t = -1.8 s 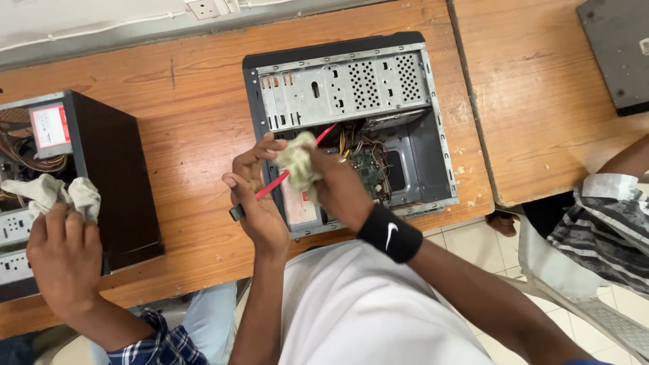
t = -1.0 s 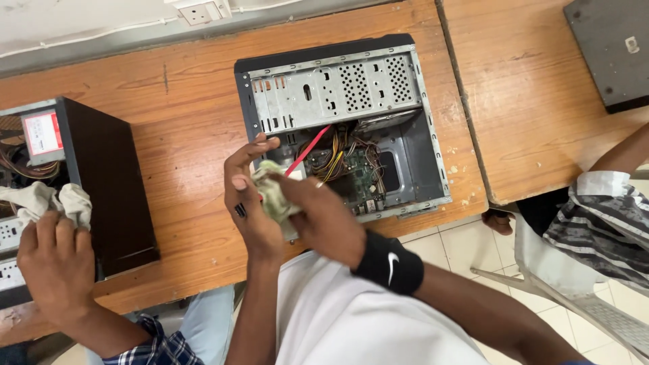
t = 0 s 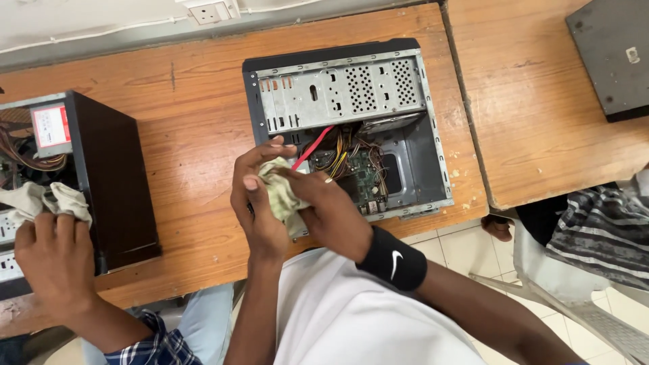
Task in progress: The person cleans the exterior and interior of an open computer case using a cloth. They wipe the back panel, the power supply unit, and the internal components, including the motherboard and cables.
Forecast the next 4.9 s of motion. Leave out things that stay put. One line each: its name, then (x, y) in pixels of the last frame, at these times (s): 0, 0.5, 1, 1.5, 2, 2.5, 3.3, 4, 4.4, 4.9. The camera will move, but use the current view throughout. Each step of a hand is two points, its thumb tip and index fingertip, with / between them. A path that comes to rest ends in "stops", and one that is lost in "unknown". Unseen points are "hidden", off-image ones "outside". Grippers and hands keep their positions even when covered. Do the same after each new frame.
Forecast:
pale green cloth: (282, 193) (293, 215) (315, 200) (346, 184) (348, 181) (345, 144) (337, 158) (321, 176) (298, 176) (249, 152)
red SATA cable: (306, 154) (311, 159) (330, 146) (338, 133) (305, 189) hidden hidden (336, 182) (327, 147) (359, 150)
left hand: (250, 179)/(278, 152) (270, 181)/(290, 159) (275, 176)/(297, 162) (328, 187)/(341, 146) (319, 176)/(325, 166) (330, 174)/(328, 133) (321, 159)/(318, 141) (284, 153)/(308, 150) (247, 160)/(273, 158) (190, 172)/(201, 134)
right hand: (304, 208)/(276, 176) (301, 221)/(277, 193) (334, 208)/(316, 170) (354, 184)/(353, 150) (360, 196)/(373, 162) (347, 187)/(346, 146) (357, 172)/(344, 150) (335, 180)/(335, 160) (332, 182)/(327, 157) (375, 146)/(378, 139)

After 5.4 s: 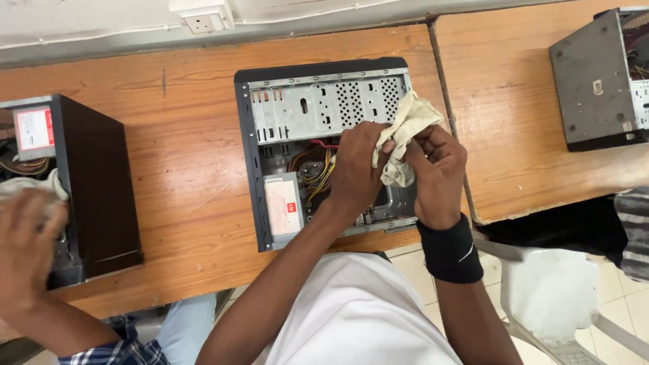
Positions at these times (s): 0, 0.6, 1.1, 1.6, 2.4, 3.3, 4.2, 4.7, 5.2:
pale green cloth: (407, 132) (344, 161) (406, 163) (366, 159) (337, 157) (300, 156) (326, 156) (318, 149) (339, 155)
red SATA cable: (327, 146) (416, 125) (424, 125) (400, 133) (407, 115) (398, 147) (404, 162) (398, 152) (406, 149)
left hand: (391, 141)/(389, 128) (336, 165)/(341, 144) (395, 164)/(405, 140) (351, 165)/(360, 142) (330, 166)/(332, 144) (288, 163)/(278, 149) (325, 154)/(323, 145) (313, 172)/(308, 139) (326, 170)/(335, 146)
right hand: (405, 142)/(402, 130) (471, 102)/(466, 110) (436, 97)/(435, 102) (432, 118)/(432, 113) (477, 85)/(464, 89) (373, 141)/(362, 140) (371, 153)/(358, 152) (378, 145)/(370, 136) (401, 145)/(392, 145)

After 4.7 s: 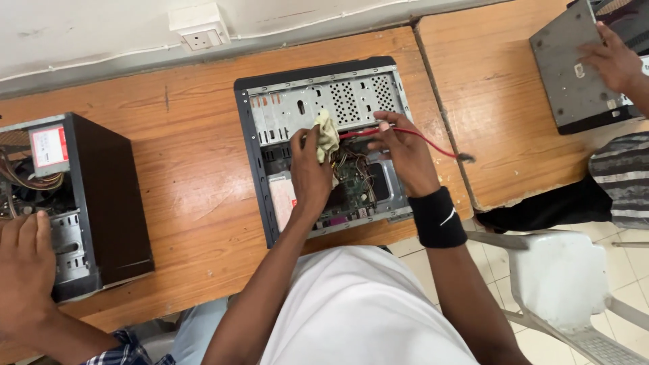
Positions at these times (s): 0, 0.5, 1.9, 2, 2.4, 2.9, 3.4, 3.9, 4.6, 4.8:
pale green cloth: (327, 137) (347, 141) (353, 159) (353, 160) (349, 159) (324, 156) (355, 151) (356, 159) (363, 168) (365, 167)
red SATA cable: (403, 131) (410, 126) (412, 142) (413, 142) (409, 137) (402, 137) (407, 135) (407, 140) (412, 133) (416, 143)
left hand: (323, 160)/(316, 128) (335, 157)/(343, 133) (357, 163)/(354, 150) (361, 164)/(356, 152) (352, 157)/(351, 143) (313, 141)/(310, 137) (353, 161)/(354, 149) (348, 169)/(357, 151) (371, 166)/(378, 144) (377, 157)/(379, 140)
right hand: (384, 124)/(375, 118) (406, 117)/(397, 121) (447, 113)/(437, 123) (447, 113)/(437, 123) (440, 113)/(428, 125) (452, 108)/(433, 119) (444, 103)/(425, 113) (435, 113)/(417, 123) (443, 111)/(438, 106) (464, 109)/(465, 93)

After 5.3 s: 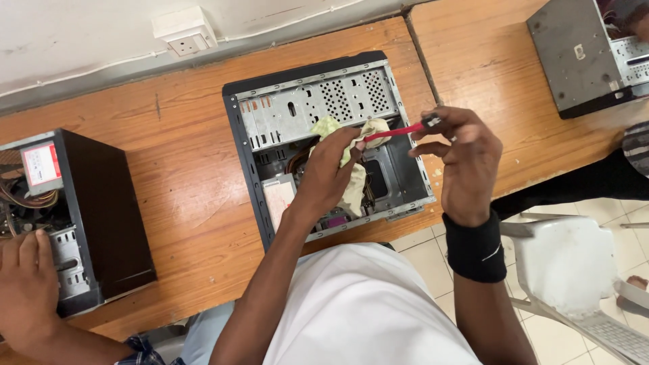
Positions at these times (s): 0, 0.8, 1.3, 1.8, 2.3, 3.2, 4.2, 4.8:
pale green cloth: (353, 162) (340, 165) (318, 149) (328, 99) (369, 132) (349, 146) (329, 135) (339, 129)
red SATA cable: (396, 132) (401, 130) (409, 122) (426, 120) (434, 123) (421, 121) (368, 108) (366, 98)
left hand: (361, 149)/(361, 133) (334, 158)/(338, 150) (296, 136)/(283, 131) (325, 112)/(326, 91) (370, 152)/(368, 128) (342, 154)/(349, 144) (322, 144)/(328, 137) (344, 144)/(341, 122)
right hand: (472, 127)/(435, 120) (475, 103)/(450, 110) (509, 98)/(483, 104) (507, 101)/(480, 103) (502, 105)/(476, 106) (501, 87)/(476, 93) (391, 103)/(393, 84) (399, 105)/(372, 93)

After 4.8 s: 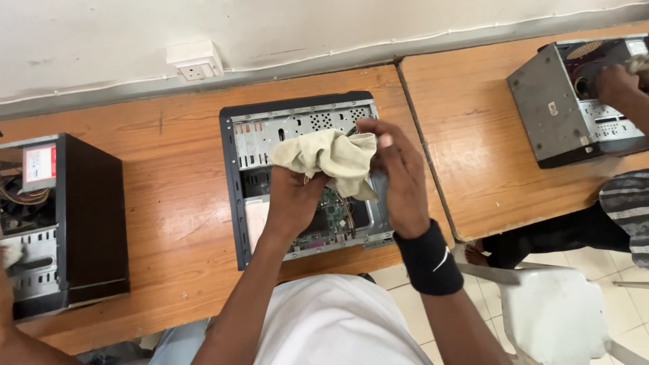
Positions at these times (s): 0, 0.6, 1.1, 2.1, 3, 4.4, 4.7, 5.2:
pale green cloth: (330, 157) (296, 168) (190, 193) (348, 193) (416, 169) (366, 161) (354, 167) (371, 166)
red SATA cable: (353, 131) (330, 152) (313, 167) (336, 165) (321, 156) (326, 171) (296, 169) (345, 173)
left hand: (333, 171)/(331, 151) (306, 179)/(298, 157) (164, 206)/(159, 177) (341, 168)/(341, 155) (329, 160)/(330, 154) (320, 168)/(342, 172) (339, 178)/(352, 184) (348, 177)/(340, 166)
right hand: (381, 138)/(358, 126) (332, 190)/(318, 166) (312, 186)/(300, 175) (347, 169)/(340, 153) (453, 153)/(436, 142) (371, 166)/(372, 140) (343, 167)/(346, 151) (356, 153)/(361, 149)

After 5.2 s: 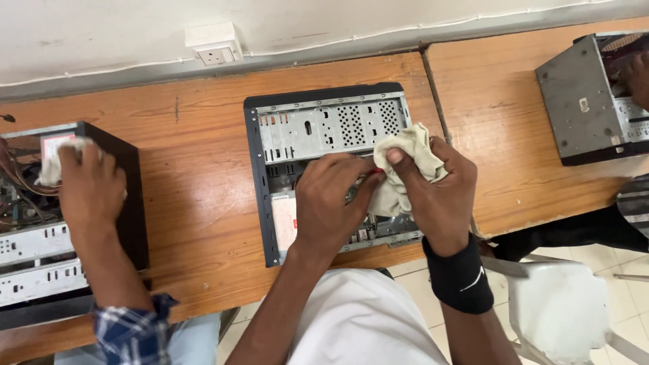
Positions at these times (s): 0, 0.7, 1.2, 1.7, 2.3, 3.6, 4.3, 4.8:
pale green cloth: (406, 165) (409, 173) (410, 174) (369, 182) (423, 181) (373, 201) (401, 174) (362, 189)
red SATA cable: (376, 172) (349, 169) (346, 163) (337, 155) (339, 172) (344, 166) (346, 186) hidden
left hand: (379, 176)/(372, 165) (363, 171)/(374, 161) (367, 171)/(368, 188) (367, 206)/(376, 190) (346, 193)/(352, 174) (348, 208)/(350, 182) (370, 224)/(374, 203) (359, 216)/(359, 198)
right hand: (391, 152)/(394, 147) (418, 170)/(410, 151) (409, 183)/(416, 151) (379, 190)/(380, 177) (427, 183)/(450, 148) (378, 225)/(391, 184) (415, 155)/(404, 149) (385, 187)/(374, 172)

